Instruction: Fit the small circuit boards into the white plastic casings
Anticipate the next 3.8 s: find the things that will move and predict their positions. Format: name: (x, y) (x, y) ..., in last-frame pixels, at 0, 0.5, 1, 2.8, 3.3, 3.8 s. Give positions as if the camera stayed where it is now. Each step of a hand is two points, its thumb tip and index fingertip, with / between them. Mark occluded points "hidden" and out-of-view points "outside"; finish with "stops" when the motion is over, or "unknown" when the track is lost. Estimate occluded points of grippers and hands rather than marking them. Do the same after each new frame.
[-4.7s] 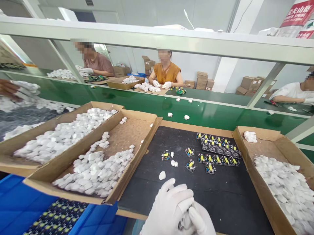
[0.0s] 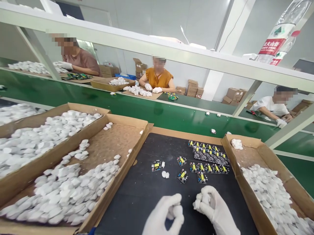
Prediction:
white plastic casing: (198, 202) (197, 202) (201, 196) stops
flat white plastic cover: (178, 211) (182, 200) (181, 196) hidden hidden hidden
left hand: (177, 209)/(179, 198) (184, 202)/(182, 193) (173, 203)/(180, 195) (177, 213)/(173, 212) (152, 186)/(155, 178) (177, 198)/(188, 173)
right hand: (199, 202)/(204, 197) (190, 200)/(194, 194) (198, 199)/(197, 183) unknown

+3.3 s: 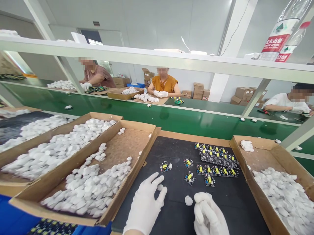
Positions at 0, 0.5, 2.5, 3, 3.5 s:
small black and yellow circuit board: (190, 178) hidden hidden hidden (182, 228)
white plastic casing: hidden (216, 208) hidden hidden (178, 231)
left hand: (160, 187)/(163, 179) (185, 200)/(195, 175) unknown

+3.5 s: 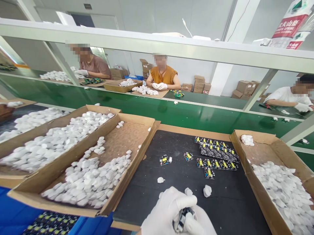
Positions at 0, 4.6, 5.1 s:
small black and yellow circuit board: (183, 219) hidden outside
white plastic casing: (179, 222) hidden outside

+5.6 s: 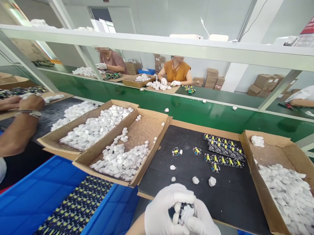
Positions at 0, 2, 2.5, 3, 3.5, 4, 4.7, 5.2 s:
small black and yellow circuit board: (184, 211) (210, 192) hidden hidden hidden hidden hidden hidden
white plastic casing: (184, 215) (217, 194) (230, 159) (221, 142) (210, 122) stops
white plastic casing: (212, 181) (212, 181) (212, 181) (212, 181) (213, 184) (205, 189) (209, 186) (211, 183)
white plastic casing: hidden hidden hidden hidden hidden hidden (184, 193) (168, 179)
left hand: outside/(194, 201) (211, 201)/(215, 187) (220, 162)/(217, 159) (190, 120)/(188, 118) (195, 114)/(195, 108) (193, 193)/(204, 182) (190, 192)/(188, 193) (170, 179)/(168, 177)

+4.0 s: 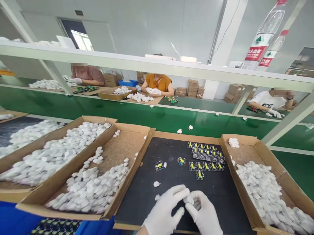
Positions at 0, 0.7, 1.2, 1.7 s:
white plastic casing: (189, 199) (193, 194) (195, 191) (194, 191)
white plastic casing: hidden (166, 209) (149, 197) hidden
left hand: (178, 206)/(188, 192) (171, 206)/(171, 208) (151, 197)/(150, 194) (161, 211)/(165, 198)
right hand: (187, 202)/(188, 202) (185, 211)/(183, 217) (193, 202)/(191, 185) (173, 203)/(174, 196)

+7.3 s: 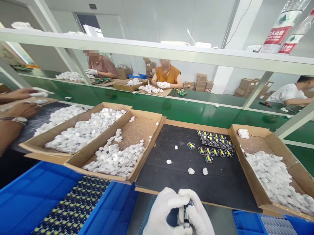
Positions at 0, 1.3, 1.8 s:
small black and yellow circuit board: (185, 215) (182, 207) (181, 195)
white plastic casing: (182, 215) (181, 206) (182, 202)
left hand: (191, 231)/(188, 203) (183, 221)/(188, 189) (181, 198)/(187, 187)
right hand: (190, 205)/(182, 194) (185, 201)/(181, 184) (183, 200)/(181, 183)

